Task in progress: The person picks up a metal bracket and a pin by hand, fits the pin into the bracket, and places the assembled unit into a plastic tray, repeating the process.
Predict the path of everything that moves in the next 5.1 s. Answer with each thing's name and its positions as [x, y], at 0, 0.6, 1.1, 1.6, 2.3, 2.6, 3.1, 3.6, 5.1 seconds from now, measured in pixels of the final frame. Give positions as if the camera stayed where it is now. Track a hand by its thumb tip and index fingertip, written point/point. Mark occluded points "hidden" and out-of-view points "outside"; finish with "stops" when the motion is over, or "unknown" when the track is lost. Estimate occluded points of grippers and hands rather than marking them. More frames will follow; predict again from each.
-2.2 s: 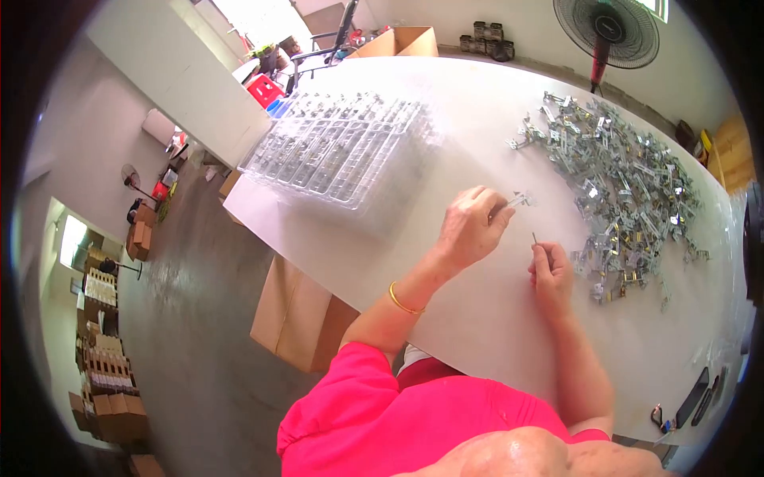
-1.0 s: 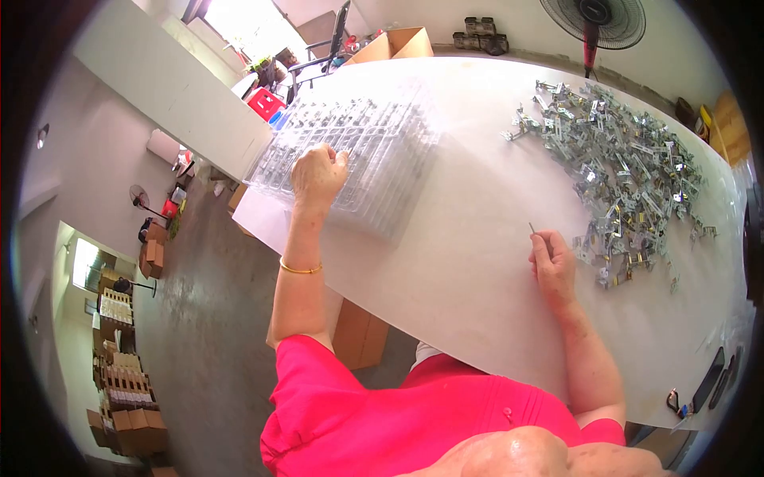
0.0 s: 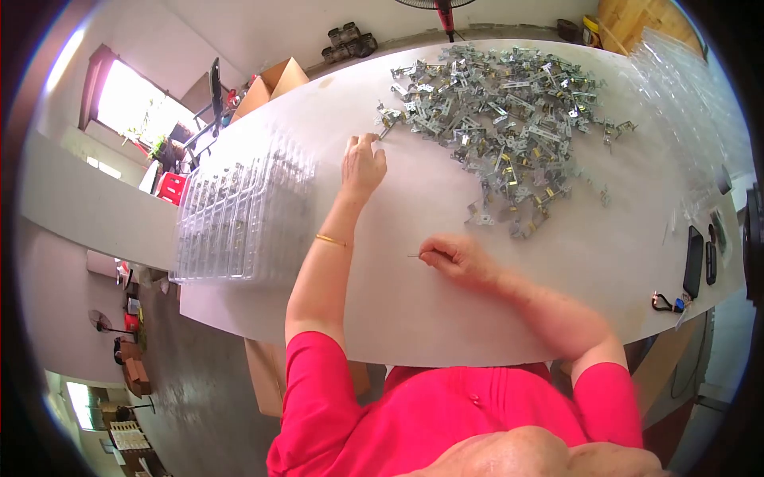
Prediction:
thin metal pin: [415, 255] [414, 255] [411, 272] [413, 289] [415, 288] [419, 273] [434, 225] [421, 217] [428, 210]
metal bracket: [386, 125] [393, 115] [393, 168] [407, 180] [433, 201] [416, 223] [417, 214] [409, 217] [403, 219]
left hand: [378, 150]/[375, 138] [389, 130]/[394, 109] [387, 176]/[392, 155] [403, 188]/[388, 174] [424, 209]/[428, 206] [408, 238]/[399, 235] [418, 218]/[416, 212] [401, 213]/[409, 215] [398, 218]/[398, 218]
right hand: [427, 258]/[426, 256] [427, 258]/[426, 254] [426, 273]/[425, 270] [426, 290]/[428, 286] [429, 287]/[431, 285] [432, 279]/[431, 275] [439, 236]/[438, 241] [423, 222]/[421, 226] [428, 220]/[428, 222]

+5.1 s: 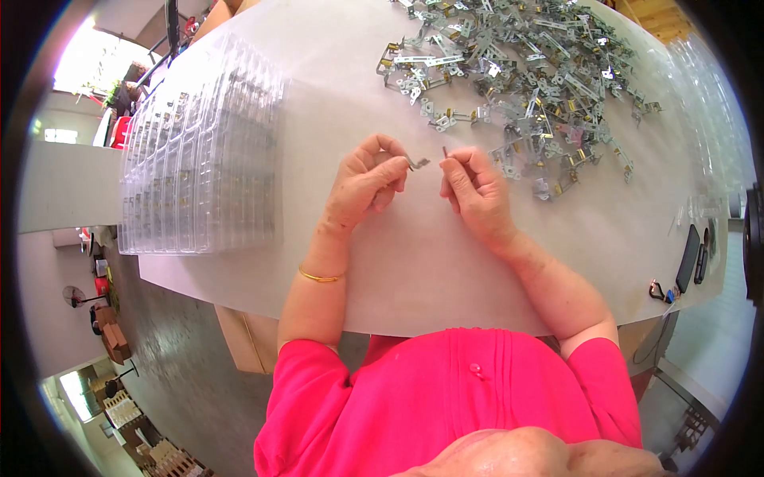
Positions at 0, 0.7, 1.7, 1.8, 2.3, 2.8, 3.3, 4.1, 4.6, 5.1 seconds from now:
thin metal pin: [445, 153] [426, 165] [445, 160] [436, 171] [448, 153] [438, 161] stops
metal bracket: [413, 163] [410, 164] [421, 177] [423, 176] [409, 162] [399, 150] [416, 152] [414, 151] [417, 167] [406, 151]
left hand: [403, 160]/[403, 159] [404, 161]/[398, 160] [410, 170]/[406, 172] [410, 166]/[406, 171] [380, 143]/[405, 152] [386, 149]/[407, 144] [401, 154]/[410, 168] [402, 155]/[407, 167] [415, 172]/[409, 178] [389, 148]/[401, 166]

